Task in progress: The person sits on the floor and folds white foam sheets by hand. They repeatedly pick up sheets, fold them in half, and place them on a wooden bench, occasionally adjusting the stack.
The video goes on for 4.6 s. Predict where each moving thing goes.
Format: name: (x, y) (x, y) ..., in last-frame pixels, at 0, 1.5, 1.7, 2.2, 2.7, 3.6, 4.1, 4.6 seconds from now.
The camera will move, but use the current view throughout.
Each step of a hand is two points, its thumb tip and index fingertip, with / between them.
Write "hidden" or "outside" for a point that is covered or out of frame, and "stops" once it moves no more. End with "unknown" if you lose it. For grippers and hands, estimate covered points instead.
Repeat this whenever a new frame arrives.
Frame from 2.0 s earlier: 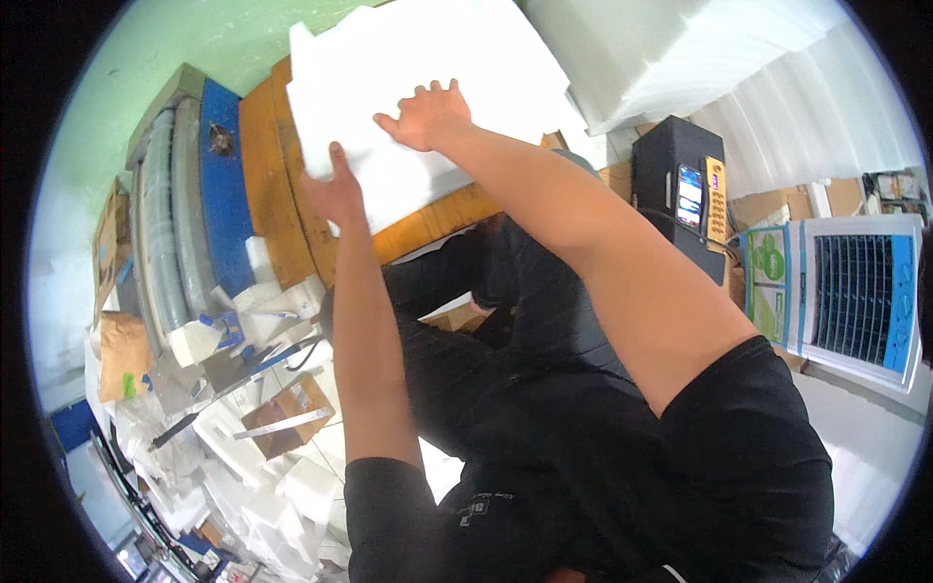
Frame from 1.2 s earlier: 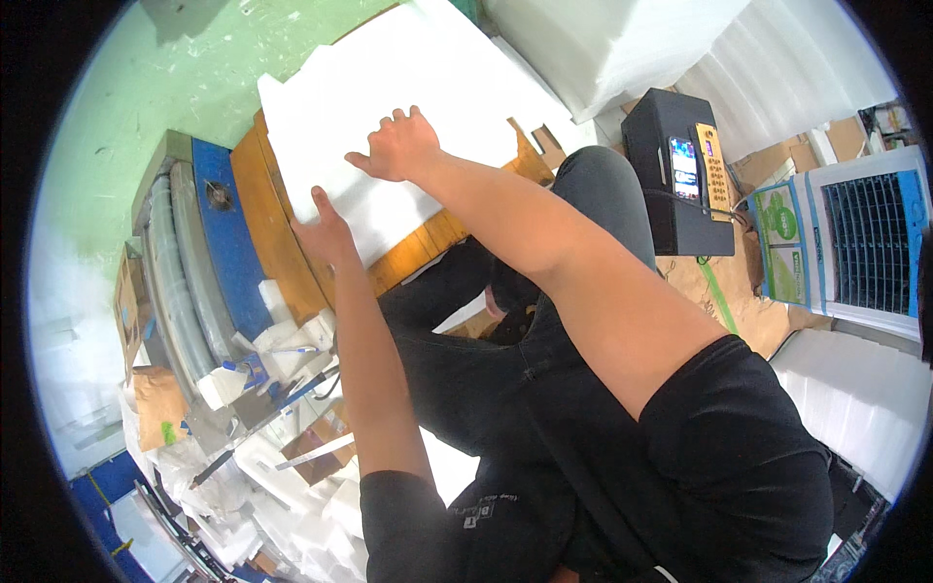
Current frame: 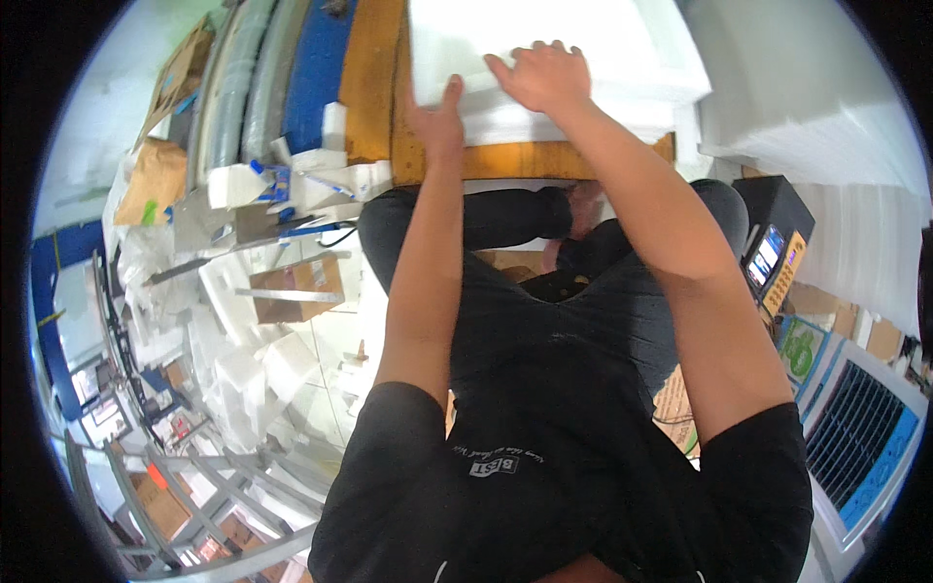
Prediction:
white foam panel with raised edges: (547, 32) (555, 66) (551, 63) (554, 61) (535, 30) (563, 41) (558, 31) (547, 80)
left hand: (460, 78)/(424, 73) (454, 78)/(418, 70) (457, 78)/(426, 71) (448, 80)/(421, 74) (440, 83)/(408, 78) (424, 87)/(405, 87) (443, 78)/(414, 74) (463, 83)/(430, 77)
right hand: (490, 63)/(519, 63) (490, 63)/(522, 68) (492, 64)/(523, 70) (488, 68)/(517, 68) (596, 51)/(666, 28) (654, 71)/(678, 71) (623, 25)/(664, 2) (584, 48)/(605, 17)

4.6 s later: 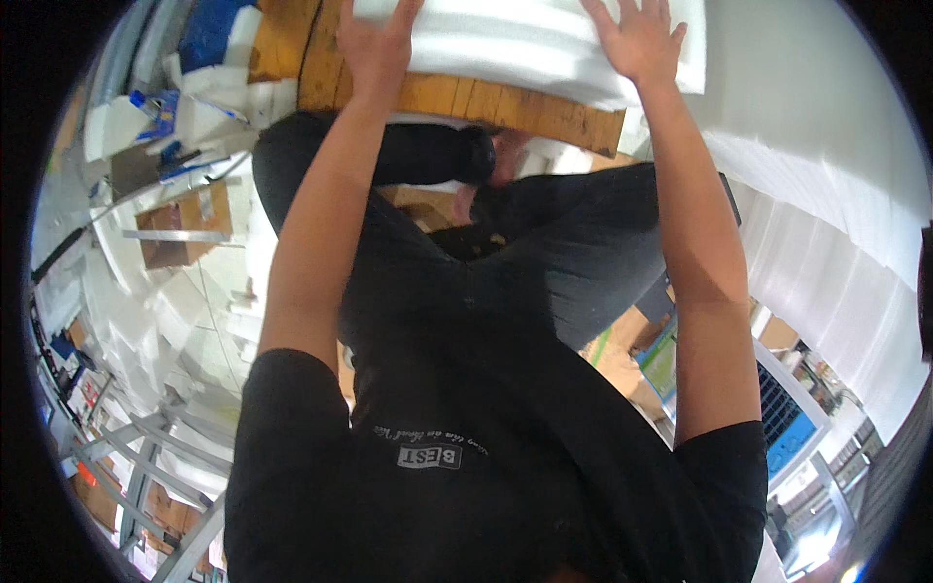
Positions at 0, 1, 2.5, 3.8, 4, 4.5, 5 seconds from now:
white foam panel with raised edges: (525, 17) outside outside outside outside (545, 93) outside
long white foam strip: hidden hidden hidden hidden hidden (450, 15) (388, 6)
left hand: outside outside outside (474, 89)/(453, 43) (441, 115)/(452, 89) (342, 114)/(397, 97) (448, 181)/(416, 120)
right hand: outside (652, 70)/(662, 38) (513, 34)/outside (416, 3)/outside (477, 8)/outside (675, 235)/(654, 201) (388, 189)/(436, 16)

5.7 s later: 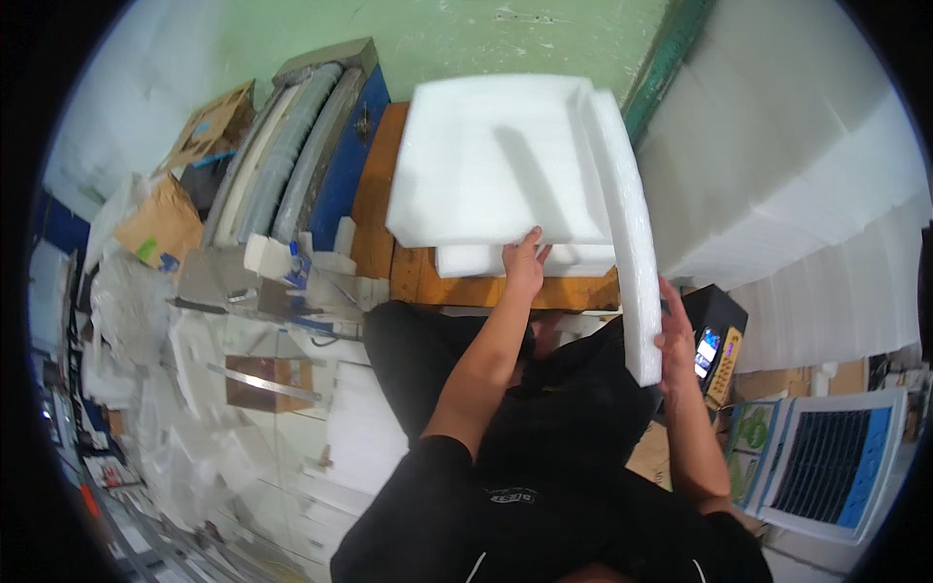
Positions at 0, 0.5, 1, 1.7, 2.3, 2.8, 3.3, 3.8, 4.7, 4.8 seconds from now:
white foam panel with raised edges: (499, 163) (525, 184) (525, 184) (467, 186) (422, 183) (423, 201) (428, 179) (431, 137) (405, 187) (405, 187)
long white foam strip: (630, 233) (505, 265) (474, 196) (372, 130) (316, 129) (302, 129) (309, 30) (276, 125) (472, 149) (460, 119)
left hand: (535, 234)/(525, 227) (510, 327)/(513, 299) (502, 279)/(500, 245) (459, 229)/(452, 230) (426, 203)/(422, 205) (437, 211)/(439, 209) (442, 192)/(441, 187) (443, 182)/(440, 171) (337, 173)/(357, 155) (338, 173)/(356, 156)
right hand: (656, 347)/(656, 276) (556, 364)/(572, 299) (537, 292)/(528, 231) (387, 148)/(349, 128) (307, 149)/(279, 133) (252, 148)/(242, 132) (264, 108)/(278, 87) (253, 149)/(261, 125) (474, 162)/(449, 163) (472, 139)/(454, 141)

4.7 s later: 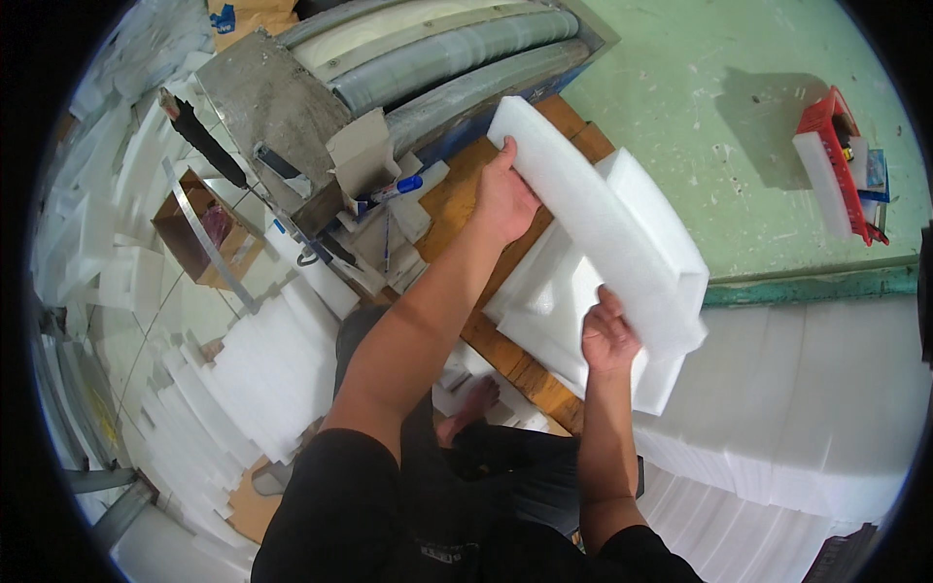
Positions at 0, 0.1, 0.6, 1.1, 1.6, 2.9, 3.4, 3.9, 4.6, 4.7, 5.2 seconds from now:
white foam panel with raised edges: (620, 270) (620, 270) (620, 270) (620, 270) (620, 270) (621, 324) (617, 340) (623, 344) (693, 381) (693, 388) (684, 392)
long white foam strip: (605, 226) (624, 194) (610, 16) (436, 15) (638, 128) (578, 331) (580, 334) (581, 328) (610, 335) (609, 338) (601, 343)
left hand: (510, 136)/(540, 137) (512, 137)/(537, 138) (502, 134)/(517, 139) (510, 161)/(525, 154) (574, 263)/(552, 208) (547, 247)/(546, 233) (575, 277)/(559, 228) (572, 276)/(561, 227) (627, 373)/(653, 387) (622, 366)/(649, 384) (621, 353)/(641, 368)
right hand: (642, 287)/(626, 265) (664, 271)/(653, 258) (537, 39)/(554, 32) outside (674, 134)/(648, 128) (629, 378)/(630, 348) (636, 361)/(632, 331) (628, 360)/(625, 331) (639, 400)/(660, 379) (635, 394)/(657, 374) (633, 385)/(653, 369)

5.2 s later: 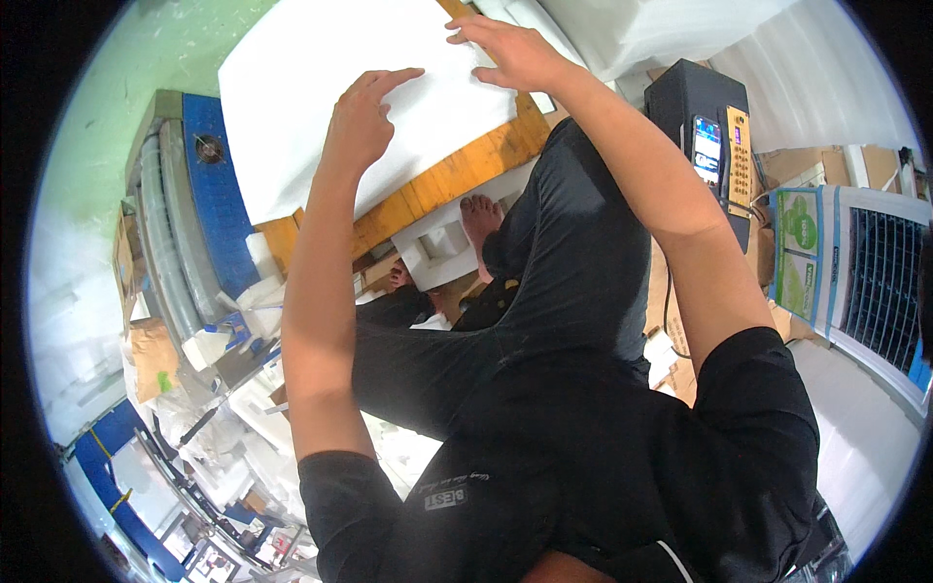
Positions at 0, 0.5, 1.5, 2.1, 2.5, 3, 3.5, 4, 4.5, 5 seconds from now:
white foam panel with raised edges: (335, 87) (340, 86) (342, 108) (338, 106) (349, 104) (339, 104) (316, 73) (315, 74) stops
long white foam strip: (357, 138) (358, 136) (365, 141) (353, 124) (366, 121) (359, 119) (349, 118) stops
left hand: (381, 107)/(416, 71) (387, 107)/(421, 73) (437, 84)/(420, 62) (317, 112)/(301, 96) (346, 102)/(321, 100) (347, 101)/(325, 100) (361, 85)/(344, 89) (359, 84)/(347, 94) stops
right hand: (477, 65)/(452, 37) (478, 69)/(455, 36) (475, 69)/(472, 51) (386, 57)/(383, 35) (351, 84)/(364, 59) (353, 86)/(362, 62) (365, 71)/(383, 53) (371, 64)/(388, 46) (374, 66)/(391, 51) (374, 68)/(391, 54)

